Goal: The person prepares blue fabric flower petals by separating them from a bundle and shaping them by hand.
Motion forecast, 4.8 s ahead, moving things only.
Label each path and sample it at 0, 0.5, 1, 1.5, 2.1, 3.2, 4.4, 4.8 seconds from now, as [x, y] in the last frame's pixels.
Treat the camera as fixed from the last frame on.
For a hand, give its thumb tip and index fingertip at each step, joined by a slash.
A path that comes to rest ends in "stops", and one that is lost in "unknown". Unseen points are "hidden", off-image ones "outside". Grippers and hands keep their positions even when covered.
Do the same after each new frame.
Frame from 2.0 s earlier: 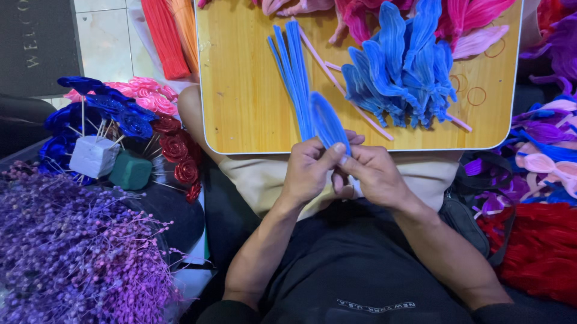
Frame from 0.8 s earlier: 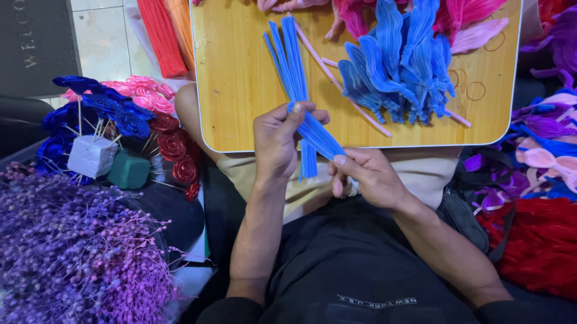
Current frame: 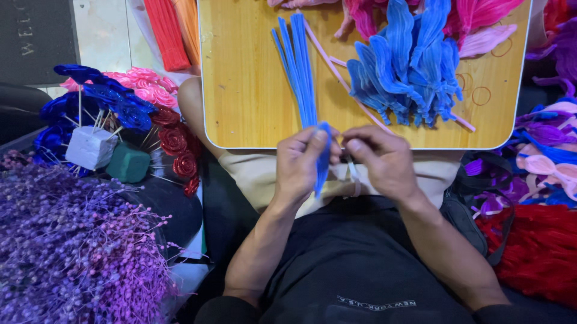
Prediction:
blue pipe-cleaner petal: [323, 157] [339, 162] [333, 151] [337, 160] [340, 170] [327, 149] [335, 165] [338, 165]
left hand: [325, 131]/[336, 132] [348, 155]/[352, 164] [331, 142]/[330, 132] [330, 145]/[326, 142] [331, 141]/[330, 147] [323, 132]/[322, 141] [333, 143]/[330, 142] [330, 141]/[329, 148]
right hand: [348, 140]/[343, 134] [355, 128]/[347, 127] [337, 148]/[346, 133] [333, 152]/[337, 144] [340, 155]/[336, 151] [341, 158]/[342, 143] [335, 155]/[337, 142] [337, 156]/[339, 146]

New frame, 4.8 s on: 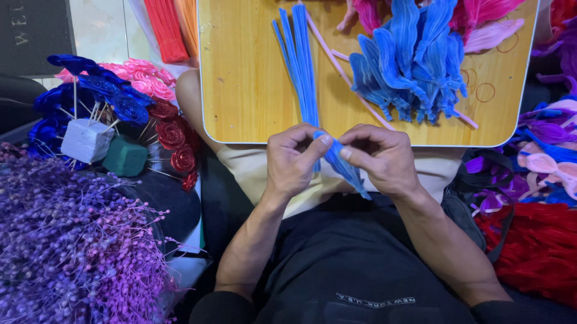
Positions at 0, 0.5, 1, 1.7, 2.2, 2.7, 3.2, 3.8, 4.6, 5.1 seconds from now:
blue pipe-cleaner petal: [340, 161] [341, 161] [335, 149] [328, 136] [325, 130] [335, 119] [352, 120] [360, 147] [350, 154] [351, 150]
left hand: [332, 137]/[331, 144] [337, 134]/[336, 141] [336, 135]/[332, 142] [342, 136]/[332, 145] [343, 133]/[335, 141] [342, 135]/[337, 132] [357, 159]/[349, 135] [357, 172]/[343, 179] [358, 177]/[342, 186] [352, 171]/[341, 180]
right hand: [339, 152]/[340, 142] [341, 151]/[341, 145] [343, 151]/[347, 141] [342, 150]/[346, 140] [341, 153]/[344, 140] [348, 144]/[351, 135] [347, 145]/[354, 137] [352, 143]/[358, 144] [351, 117]/[357, 141] [356, 108]/[359, 139]

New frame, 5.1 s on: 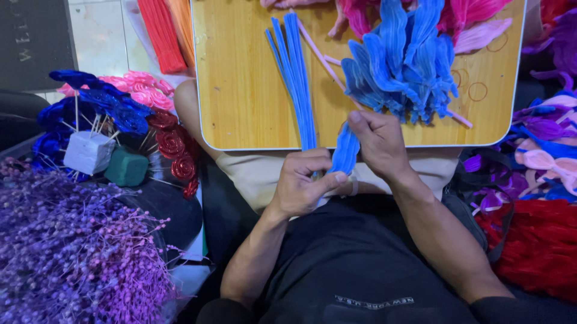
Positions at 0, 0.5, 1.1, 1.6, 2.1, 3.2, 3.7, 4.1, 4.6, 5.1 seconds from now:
blue pipe-cleaner petal: [345, 153] [350, 156] [352, 159] [352, 164] [339, 150] [320, 143] [325, 163] [368, 115] hidden hidden
black zippered pouch: [466, 221] [466, 221] [466, 221] [466, 221] [466, 221] [466, 221] [466, 221] [466, 221] [466, 221] [446, 207]
left hand: [347, 174]/[336, 183] [360, 175]/[346, 195] [361, 175]/[348, 192] [360, 183]/[348, 197] [349, 168]/[348, 181] [333, 155]/[339, 159] [337, 159]/[333, 164] [307, 135]/[319, 143] [324, 151]/[328, 155] [323, 152]/[325, 155]
right hand: [349, 112]/[354, 142] [338, 145]/[347, 154] [350, 137]/[360, 161] [351, 133]/[354, 163] [534, 132]/[525, 105] [336, 169]/[333, 147] [321, 188]/[331, 202] [379, 140]/[378, 141] [457, 199]/[473, 203] [432, 235]/[426, 232]

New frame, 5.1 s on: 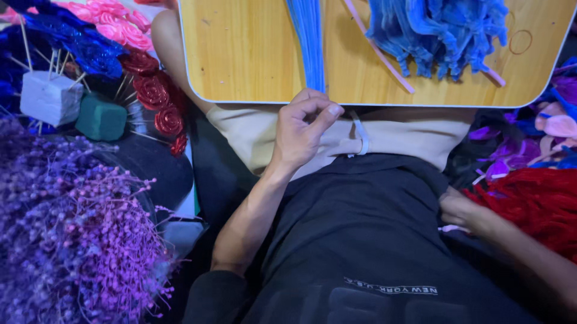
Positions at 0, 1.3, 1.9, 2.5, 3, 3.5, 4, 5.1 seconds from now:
black zippered pouch: [460, 176] [510, 189] [484, 216] [477, 199] [494, 189] stops
bundle of blue pipe cleaners: [311, 40] [311, 40] [311, 40] [311, 40] [325, 46] [314, 43] stops
small bunch of blue pipe cleaners: hidden hidden hidden hidden hidden [345, 68] [340, 68] [333, 85]
left hand: [337, 109]/[338, 113] [331, 107]/[331, 115] [328, 106]/[329, 112] [313, 79]/[303, 71] [322, 77]/[308, 50] [309, 68]/[301, 49] [319, 63]/[306, 37] [334, 80]/[335, 72]
right hand: [428, 201]/[422, 198] [538, 176]/[521, 146] [502, 205]/[483, 169] [479, 160]/[476, 153] [331, 73]/[330, 65] [341, 65]/[344, 60] [341, 64]/[344, 58] [335, 94]/[341, 82]

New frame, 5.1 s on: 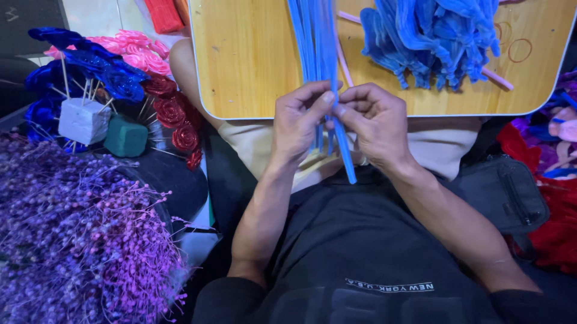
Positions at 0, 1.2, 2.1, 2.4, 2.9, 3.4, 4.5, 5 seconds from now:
small bunch of blue pipe cleaners: [333, 99] [322, 94] [303, 90] [316, 101] [332, 111] [334, 114] [330, 115] [329, 114]
left hand: [333, 95]/[334, 87] [320, 79]/[322, 77] [305, 86]/[308, 83] [320, 100]/[318, 93] [334, 115]/[331, 103] [338, 121]/[341, 115] [330, 116]/[333, 105] [332, 115]/[333, 107]
right hand: [336, 107]/[341, 95] [336, 87]/[338, 76] [336, 80]/[333, 76] [360, 78]/[357, 65] [342, 111]/[340, 103] [343, 102]/[321, 106] [338, 121]/[334, 114] [336, 120]/[336, 112]

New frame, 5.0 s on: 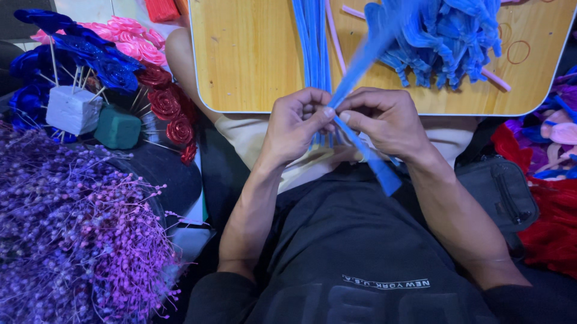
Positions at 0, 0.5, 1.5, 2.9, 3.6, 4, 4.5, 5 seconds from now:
small bunch of blue pipe cleaners: [332, 110] [330, 103] [325, 112] [334, 130] [333, 129] [337, 111] [326, 114] [333, 121]
left hand: [334, 111]/[336, 103] [327, 98]/[328, 100] [330, 112]/[328, 110] [335, 128]/[331, 123] [333, 128]/[330, 122] [334, 107]/[333, 106] [292, 53]/[306, 76] [188, 35]/[214, 64]
right hand: [339, 116]/[339, 108] [341, 121]/[336, 108] [349, 114]/[342, 117] [341, 125]/[345, 131] [336, 127]/[338, 131] [340, 106]/[337, 115] [334, 123]/[336, 147] [357, 136]/[352, 153]

